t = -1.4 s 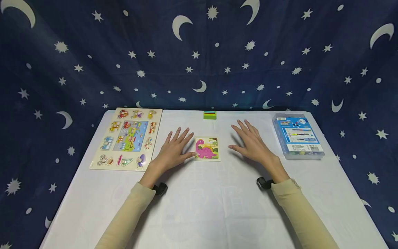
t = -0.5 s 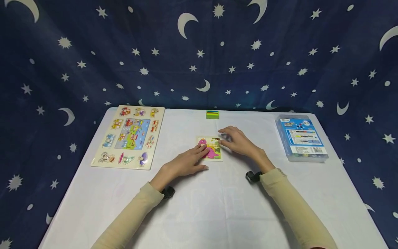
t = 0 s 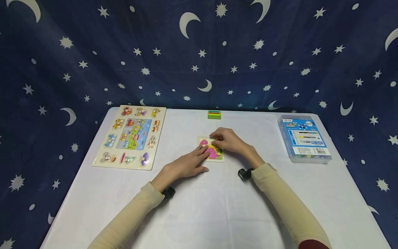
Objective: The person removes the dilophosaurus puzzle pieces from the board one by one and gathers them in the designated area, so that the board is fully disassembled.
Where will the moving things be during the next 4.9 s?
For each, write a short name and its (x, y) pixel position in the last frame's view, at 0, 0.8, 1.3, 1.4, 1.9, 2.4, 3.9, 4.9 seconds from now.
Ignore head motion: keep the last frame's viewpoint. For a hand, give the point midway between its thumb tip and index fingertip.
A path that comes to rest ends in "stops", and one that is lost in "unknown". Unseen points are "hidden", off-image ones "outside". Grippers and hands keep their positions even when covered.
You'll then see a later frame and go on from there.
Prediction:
puzzle piece with pink dinosaur head: (203, 142) (203, 142) (204, 143) (204, 143) (205, 143) (205, 142) (220, 138) (233, 141)
right hand: (212, 140) (206, 141) (208, 140) (208, 139) (208, 139) (205, 138) (221, 134) (235, 136)

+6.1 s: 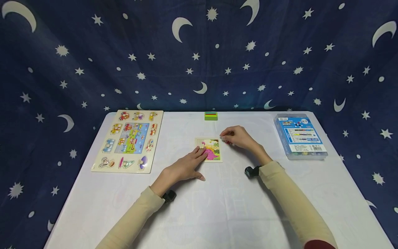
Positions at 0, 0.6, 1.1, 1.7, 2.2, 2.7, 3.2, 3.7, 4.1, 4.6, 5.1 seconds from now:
cream puzzle piece with small pink patch: (208, 142) (208, 142) (208, 142) (208, 142) (207, 142) (207, 143) (207, 142) (210, 142) (217, 142) (227, 140) (237, 141)
right hand: (223, 138) (213, 139) (212, 141) (212, 140) (212, 141) (212, 141) (211, 140) (215, 139) (221, 138) (230, 137) (240, 138)

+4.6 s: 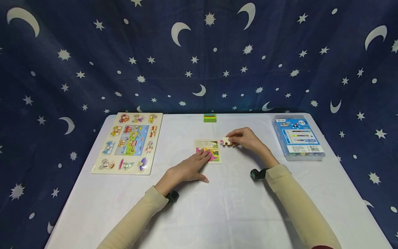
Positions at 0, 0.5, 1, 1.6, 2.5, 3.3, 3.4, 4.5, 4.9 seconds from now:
cream puzzle piece with small pink patch: (226, 142) (235, 142) (240, 142) (241, 143) hidden hidden hidden hidden hidden
right hand: (229, 139) (238, 139) (245, 139) (245, 139) (224, 141) (217, 143) (217, 143) (217, 142) (223, 138)

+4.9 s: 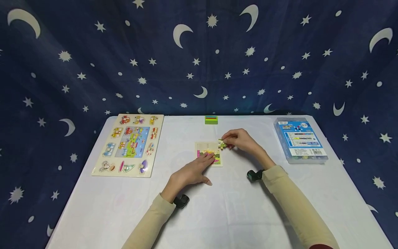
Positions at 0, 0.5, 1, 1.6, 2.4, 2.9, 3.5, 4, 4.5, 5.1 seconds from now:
puzzle piece with green foliage: (222, 145) (233, 144) (247, 145) (253, 145) stops
right hand: (224, 141) (236, 140) (250, 139) (256, 141) (242, 142) (224, 145) (210, 147) (205, 151) stops

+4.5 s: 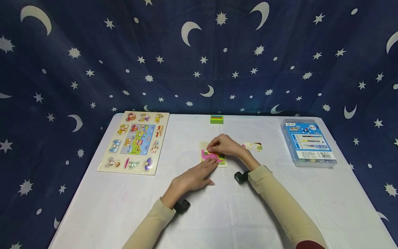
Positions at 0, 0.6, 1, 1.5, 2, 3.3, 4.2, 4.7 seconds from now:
puzzle piece with pink dinosaur neck: (205, 152) (206, 152) (206, 151) (211, 149) (226, 150) (235, 154) hidden hidden
right hand: (209, 151) (208, 151) (209, 151) (214, 147) (229, 147) (240, 150) (220, 149) (217, 150)

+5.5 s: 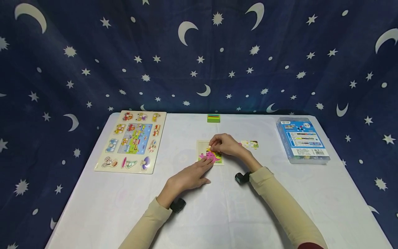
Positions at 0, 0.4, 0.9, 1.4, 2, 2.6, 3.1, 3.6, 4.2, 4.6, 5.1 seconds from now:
pink and yellow puzzle piece: (211, 151) (212, 151) (221, 150) (234, 151) (242, 152) (244, 152) (244, 154) (244, 154) hidden hidden hidden
right hand: (211, 149) (213, 147) (223, 145) (236, 146) (244, 146) (246, 148) (246, 148) (239, 147) (226, 148) (222, 149) (221, 152)

